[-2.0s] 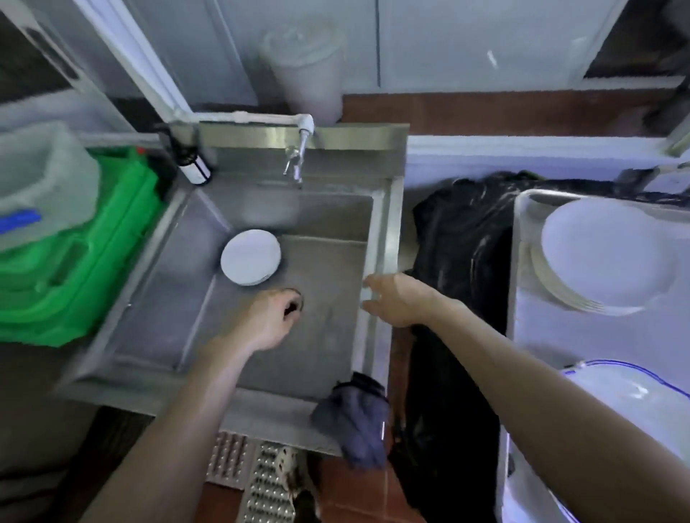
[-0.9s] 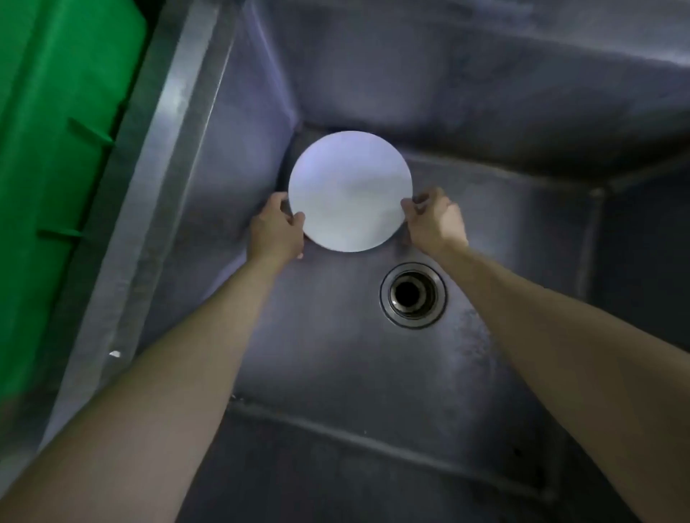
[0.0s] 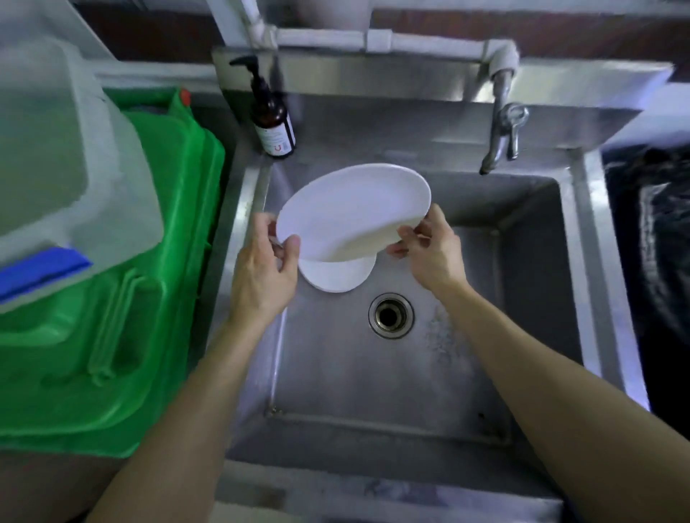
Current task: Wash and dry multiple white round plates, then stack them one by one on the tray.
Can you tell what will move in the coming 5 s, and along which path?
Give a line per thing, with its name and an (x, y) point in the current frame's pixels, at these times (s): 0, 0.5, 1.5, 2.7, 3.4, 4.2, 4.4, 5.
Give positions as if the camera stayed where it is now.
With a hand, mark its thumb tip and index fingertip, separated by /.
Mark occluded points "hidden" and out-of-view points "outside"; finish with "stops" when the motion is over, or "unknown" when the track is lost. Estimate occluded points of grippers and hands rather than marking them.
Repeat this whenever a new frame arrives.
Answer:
white round plate: (354, 212) (355, 307) (451, 368) (363, 375) (302, 362) (329, 384) (295, 349) (349, 336)
gray and yellow cloth: outside outside outside (541, 461) (423, 310) (335, 308) (314, 370) (413, 300)
left hand: (297, 237)/(281, 228) (301, 303)/(306, 245) (398, 393)/(442, 330) (319, 379)/(314, 345) (230, 351)/(241, 322) (255, 334)/(291, 319) (225, 320)/(263, 320) (253, 327)/(284, 313)
right hand: (408, 233)/(412, 225) (408, 286)/(410, 269) (523, 480)/(516, 454) (585, 441)/(555, 421) (427, 239)/(425, 233) (319, 316)/(325, 251) (289, 394)/(278, 333) (389, 259)/(420, 270)

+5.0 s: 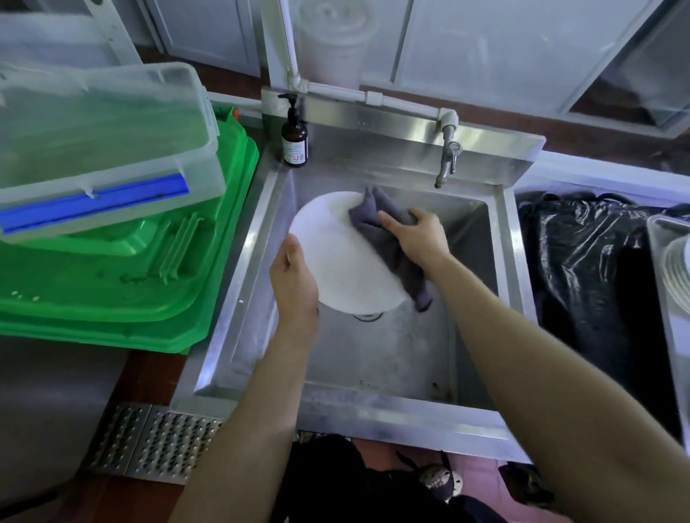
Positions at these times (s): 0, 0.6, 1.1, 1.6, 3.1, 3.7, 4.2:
white round plate: (350, 253) (358, 270) (321, 251) (357, 250) (359, 234) (368, 248) (384, 248)
gray and yellow cloth: (390, 239) (387, 230) (358, 276) (393, 224) (392, 267) (390, 272) (431, 284)
left hand: (293, 238)/(312, 233) (323, 199)/(332, 227) (268, 224)/(285, 244) (299, 221)/(313, 235) (329, 221)/(318, 222) (332, 224)/(332, 222) (355, 241)/(335, 251)
right hand: (377, 212)/(394, 227) (368, 213)/(387, 219) (355, 263)/(379, 258) (382, 246)/(365, 213) (392, 291)/(380, 265) (396, 295)/(385, 263) (430, 254)/(431, 246)

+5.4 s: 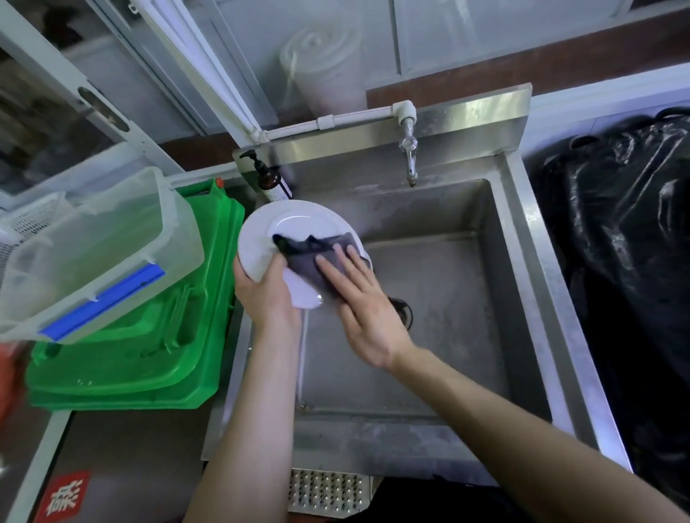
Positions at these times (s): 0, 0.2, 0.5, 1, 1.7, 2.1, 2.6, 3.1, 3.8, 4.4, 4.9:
white round plate: (300, 253) (307, 250) (332, 264) (345, 280) (351, 296) (359, 285) (344, 295) (334, 312) (327, 261) (354, 262) (373, 295)
gray and yellow cloth: (321, 260) (328, 264) (338, 249) (366, 241) (379, 269) (384, 270) (348, 258) (367, 267) (324, 282) (412, 273) (370, 230)
left hand: (285, 257)/(251, 243) (294, 261)/(258, 238) (319, 262)/(291, 229) (334, 269)/(312, 232) (333, 259)/(334, 232) (299, 259)/(307, 237) (289, 256)/(299, 239) (296, 239)/(316, 249) (279, 230)/(304, 232) (278, 260)/(307, 263) (305, 273)/(345, 269)
right hand: (345, 296)/(327, 256) (334, 277)/(330, 238) (331, 249)/(335, 198) (373, 241)/(371, 179) (380, 243)/(389, 250) (397, 250)/(400, 207) (332, 245)/(334, 204) (339, 238)/(355, 245) (305, 289)/(295, 242) (397, 251)/(405, 251) (363, 249)/(361, 219)

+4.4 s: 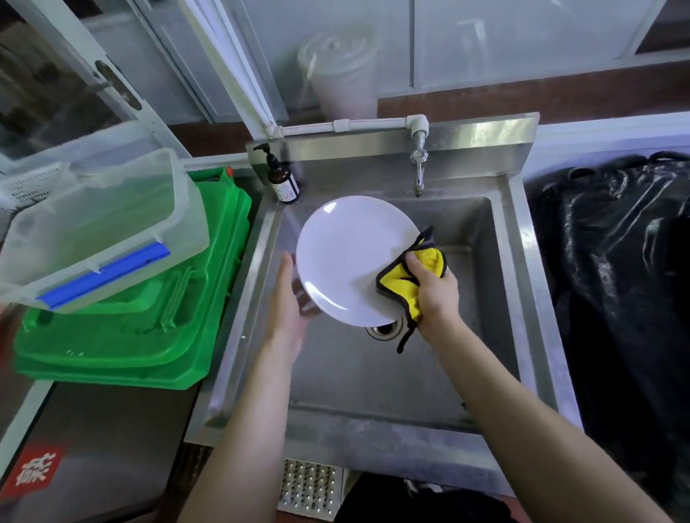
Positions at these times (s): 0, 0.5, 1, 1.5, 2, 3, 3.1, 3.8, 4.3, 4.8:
white round plate: (360, 261) (377, 292) (389, 298) (370, 320) (451, 425) outside outside outside outside outside
gray and yellow cloth: (412, 278) (379, 232) (358, 270) (478, 397) (512, 458) hidden hidden hidden (511, 472) (511, 472)
left hand: (286, 251)/(312, 258) (311, 267)/(349, 267) (314, 283)/(354, 276) (300, 319)/(333, 304) (370, 415)/(409, 393) outside outside outside (461, 304)/(451, 288) (310, 300)/(309, 290)
right hand: (400, 255)/(407, 257) (369, 250)/(369, 221) (355, 294)/(347, 255) (505, 433)/(471, 397) (528, 489)/(517, 439) outside outside outside (571, 298)/(561, 281) (374, 306)/(380, 305)

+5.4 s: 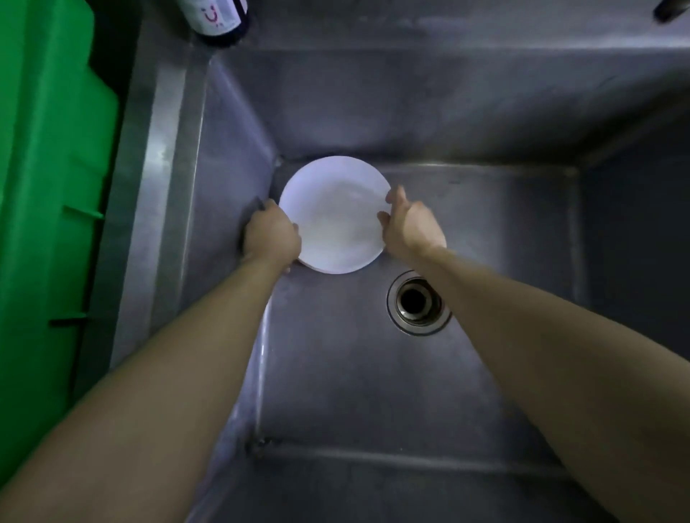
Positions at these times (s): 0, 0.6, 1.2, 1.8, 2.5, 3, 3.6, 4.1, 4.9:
white round plate: (336, 215) (335, 198) hidden hidden (610, 512) outside outside (364, 513) hidden
left hand: (292, 228)/(268, 220) (277, 238)/(266, 219) unknown

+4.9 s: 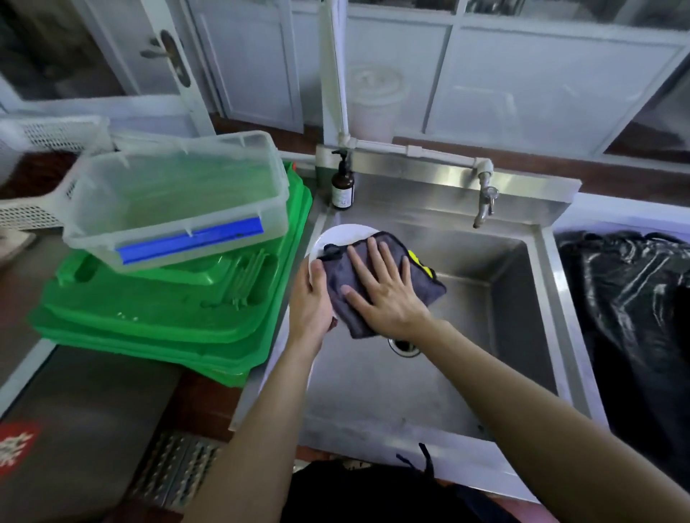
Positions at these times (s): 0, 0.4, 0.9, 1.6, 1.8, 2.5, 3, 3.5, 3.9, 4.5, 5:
white round plate: (356, 272) (367, 281) (336, 259) (392, 294) (414, 253) (428, 284) (430, 285) (432, 292) (403, 264) (452, 275) (449, 290)
gray and yellow cloth: (375, 283) (369, 254) (369, 238) (409, 246) (457, 234) (462, 278) (497, 224) (446, 249) (427, 281) (472, 337) (509, 256)
left hand: (314, 255)/(326, 258) (320, 262)/(321, 254) (283, 260)/(284, 248) (377, 223)/(366, 251) (367, 212)/(375, 234) (387, 234)/(391, 249) (390, 243)/(392, 255) (393, 247)/(397, 257) (356, 246)/(371, 258) (420, 254)/(413, 251) (428, 260)/(414, 231)
right hand: (346, 290)/(351, 249) (345, 254)/(355, 220) (356, 218)/(376, 233) (400, 240)/(410, 242) (449, 234)/(460, 230) (457, 280)/(466, 277) (499, 252)/(499, 217) (456, 274)/(437, 245) (443, 305)/(432, 275) (493, 289)/(491, 275) (516, 260)/(522, 235)

